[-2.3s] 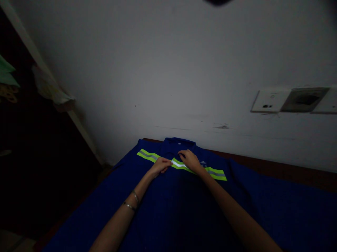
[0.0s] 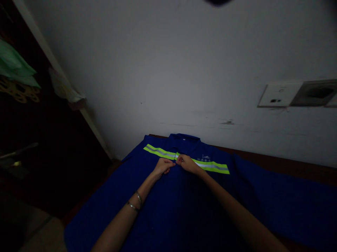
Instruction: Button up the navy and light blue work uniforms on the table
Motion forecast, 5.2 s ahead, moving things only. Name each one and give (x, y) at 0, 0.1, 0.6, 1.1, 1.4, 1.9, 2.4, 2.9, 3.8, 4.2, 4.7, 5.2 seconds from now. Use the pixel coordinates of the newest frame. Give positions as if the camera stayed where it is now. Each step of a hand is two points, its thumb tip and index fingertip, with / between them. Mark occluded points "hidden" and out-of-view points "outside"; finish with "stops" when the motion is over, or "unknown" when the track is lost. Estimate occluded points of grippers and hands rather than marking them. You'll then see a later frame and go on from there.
navy work jacket with reflective stripes: (175, 191) (175, 191) (175, 191) (175, 192) (175, 192) (175, 191) (175, 192) (175, 192) (174, 193) (171, 196) (170, 201) (171, 201)
left hand: (176, 163)/(173, 166) (175, 164)/(173, 166) (174, 165)/(173, 166) (172, 162)/(172, 164) (172, 165)/(173, 164) (174, 162)/(175, 163) (174, 164)/(175, 164) (173, 164)/(175, 164) (170, 169)/(168, 173) (162, 186)/(163, 188) (164, 190)/(165, 189) (164, 190)/(166, 190)
right hand: (177, 162)/(177, 163) (177, 162)/(177, 162) (178, 162)/(177, 161) (177, 162)/(177, 162) (177, 162)/(176, 162) (174, 161)/(176, 163) (178, 163)/(176, 164) (178, 163)/(177, 165) (179, 167)/(177, 165) (174, 186)/(170, 183) (168, 190)/(167, 189) (168, 189)/(168, 189)

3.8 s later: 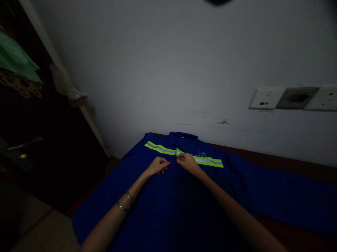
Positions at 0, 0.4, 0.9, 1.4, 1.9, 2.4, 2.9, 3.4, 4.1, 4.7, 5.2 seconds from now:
navy work jacket with reflective stripes: (174, 183) (171, 186) (170, 191) stops
left hand: (170, 163)/(169, 167) (163, 178)/(164, 180) (165, 181)/(165, 181) (164, 181)/(166, 181) (166, 183)/(166, 182) (165, 183)/(165, 181) (166, 185)/(165, 183) (165, 183)/(164, 181) (168, 185)/(164, 183) (166, 184)/(164, 185) (163, 183)/(165, 181)
right hand: (179, 161)/(176, 159) (174, 177)/(170, 175) (168, 181)/(167, 180) (168, 180)/(168, 180) (169, 181)/(169, 181) (169, 180)/(169, 180) (170, 181)/(168, 181) stops

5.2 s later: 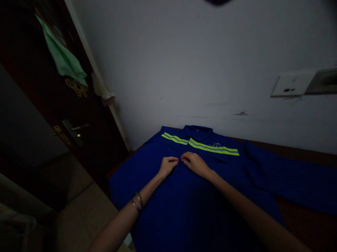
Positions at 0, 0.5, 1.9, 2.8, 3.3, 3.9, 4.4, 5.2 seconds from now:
navy work jacket with reflective stripes: (185, 169) (185, 169) (185, 169) (185, 170) (185, 166) (188, 161) (186, 164) (186, 165)
left hand: (178, 162)/(179, 161) (180, 161)/(181, 160) (179, 161)/(181, 160) (171, 159)/(172, 157) unknown
right hand: (184, 160)/(181, 161) (180, 159)/(182, 161) (184, 158)/(184, 159) (189, 156)/(189, 152) (193, 154)/(193, 149) (196, 149)/(195, 145) (195, 153)/(191, 151) (178, 172)/(179, 173)

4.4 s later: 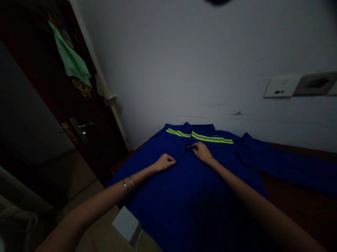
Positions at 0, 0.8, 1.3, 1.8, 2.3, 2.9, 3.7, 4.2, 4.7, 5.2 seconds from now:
left hand: (175, 162)/(177, 163) (176, 164)/(178, 164) (176, 167)/(177, 164) (176, 166)/(176, 166) (178, 166)/(176, 167) (176, 166)/(175, 167) (176, 165)/(174, 166) (175, 168)/(178, 169) (176, 170)/(179, 174) (174, 167)/(176, 168)
right hand: (195, 149)/(191, 147) (179, 165)/(180, 167) (179, 166)/(180, 167) (178, 165)/(180, 166) (179, 164)/(179, 164) (179, 163)/(179, 164) (178, 163)/(178, 164) (175, 160)/(178, 164) (178, 163)/(178, 165) (179, 163)/(178, 165)

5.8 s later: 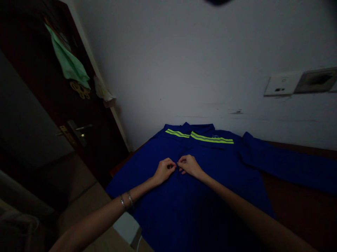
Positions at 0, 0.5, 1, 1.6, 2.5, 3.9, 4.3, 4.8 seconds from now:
left hand: (175, 166)/(177, 168) (174, 167)/(176, 168) (175, 167)/(177, 169) (174, 168)/(177, 169) (173, 168)/(175, 168) (163, 180)/(163, 183) (168, 170)/(168, 173) (171, 175)/(169, 178)
right hand: (178, 164)/(177, 165) (175, 166)/(180, 171) (177, 168)/(180, 170) (179, 167)/(180, 170) (181, 165)/(183, 167) (170, 172)/(173, 175) stops

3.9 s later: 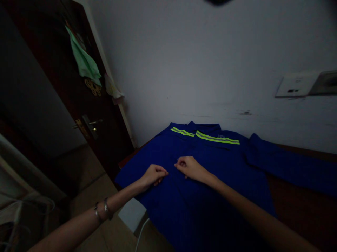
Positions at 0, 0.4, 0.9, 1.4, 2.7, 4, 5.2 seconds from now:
left hand: (168, 173)/(168, 176) (173, 164)/(173, 167) (176, 168)/(174, 171) (178, 169)/(174, 172) (171, 170)/(171, 170) (174, 171)/(176, 172) (169, 162)/(168, 165)
right hand: (175, 166)/(177, 169) (176, 166)/(176, 167) (175, 166)/(177, 168) (177, 166)/(178, 167) (175, 169)/(176, 169) (175, 167)/(178, 172) (184, 162)/(184, 163)

